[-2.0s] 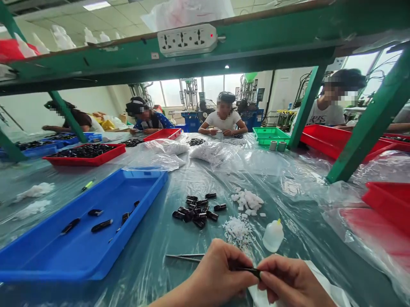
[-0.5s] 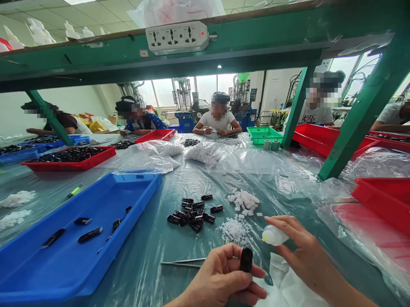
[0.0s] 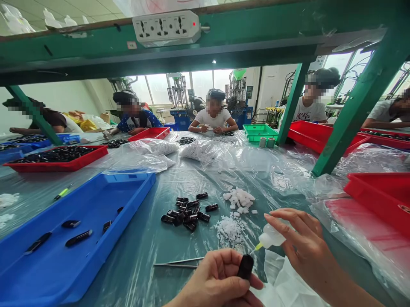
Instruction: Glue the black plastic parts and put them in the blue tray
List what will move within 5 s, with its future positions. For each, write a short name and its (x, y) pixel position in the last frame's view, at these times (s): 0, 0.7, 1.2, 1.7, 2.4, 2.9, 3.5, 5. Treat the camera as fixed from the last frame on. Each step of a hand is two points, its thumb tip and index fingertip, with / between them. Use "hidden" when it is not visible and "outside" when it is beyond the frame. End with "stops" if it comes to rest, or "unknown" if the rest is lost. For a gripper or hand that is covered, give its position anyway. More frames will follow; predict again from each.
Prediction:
white glue bottle with yellow nozzle: (272, 236) (274, 244) (272, 250) (274, 252) stops
black plastic part: (245, 268) (248, 273) (249, 275) (249, 277) (250, 277) (250, 278) (251, 280) (253, 282)
left hand: (256, 284)/(250, 272) (258, 290)/(251, 275) (260, 294)/(256, 282) (258, 298)/(259, 288) (257, 297)/(260, 289) (256, 298)/(261, 292) (257, 296)/(263, 293) (258, 296)/(262, 295)
right hand: (291, 230)/(265, 219) (290, 231)/(267, 226) (287, 237)/(267, 230) (291, 240)/(268, 230) (293, 242)/(270, 231) (294, 240)/(271, 231) (290, 239)/(270, 234) (291, 235)/(270, 234)

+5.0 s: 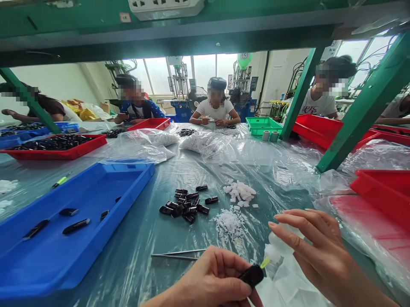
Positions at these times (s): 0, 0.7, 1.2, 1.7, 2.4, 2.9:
white glue bottle with yellow nozzle: (277, 248) (276, 245) (272, 241) (272, 226) stops
black plastic part: (251, 277) (247, 270) (242, 265) (237, 255) (234, 254) (243, 269)
left hand: (257, 292)/(261, 290) (253, 285)/(256, 275) (254, 283)/(250, 270) (251, 268)/(241, 258) (251, 264)/(238, 254) (255, 284)/(248, 273)
right hand: (293, 232)/(271, 230) (292, 236)/(270, 229) (293, 233)/(265, 225) (267, 232)/(263, 221) (258, 256)/(254, 267) (260, 261)/(254, 264)

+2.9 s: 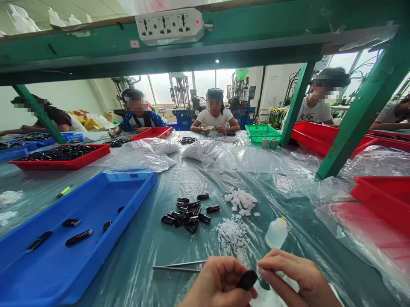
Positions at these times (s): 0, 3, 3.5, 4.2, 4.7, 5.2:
black plastic part: hidden hidden hidden (249, 268) (250, 280) (239, 258)
left hand: (260, 296)/(252, 285) (5, 218)/outside (178, 229)/(189, 207) (256, 254)/(240, 256) (259, 293)/(250, 279) (254, 270)/(242, 262)

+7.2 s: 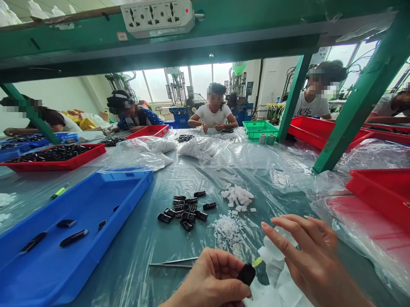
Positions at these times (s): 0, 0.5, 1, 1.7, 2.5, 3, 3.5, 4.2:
left hand: (256, 292)/(251, 277) (256, 295)/(255, 285) (255, 295)/(254, 284) (255, 295)/(255, 286) (253, 296)/(249, 279) (257, 294)/(253, 287) (254, 285)/(251, 283) (250, 276)/(254, 285)
right hand: (286, 237)/(262, 228) (291, 240)/(263, 229) (288, 239)/(264, 230) (290, 241)/(265, 231) (289, 241)/(266, 233) (286, 245)/(266, 237) (290, 242)/(266, 232) (294, 248)/(265, 235)

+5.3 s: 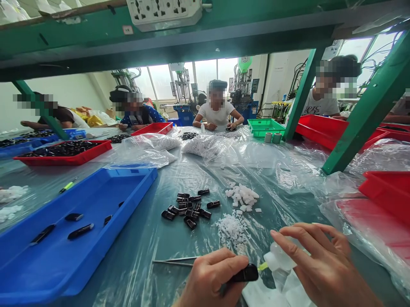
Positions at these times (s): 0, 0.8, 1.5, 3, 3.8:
white glue bottle with yellow nozzle: (279, 258) (279, 251) (279, 233) stops
black plastic part: (244, 274) (238, 266) (233, 253) (239, 260) (254, 281)
left hand: (240, 278)/(252, 264) (242, 277)/(248, 266) (250, 268)/(242, 257) (256, 276)/(247, 267) (274, 306)/(261, 292)
right hand: (301, 248)/(271, 237) (302, 250)/(270, 232) (270, 239)/(267, 220) (270, 267)/(261, 275) (262, 271)/(258, 281)

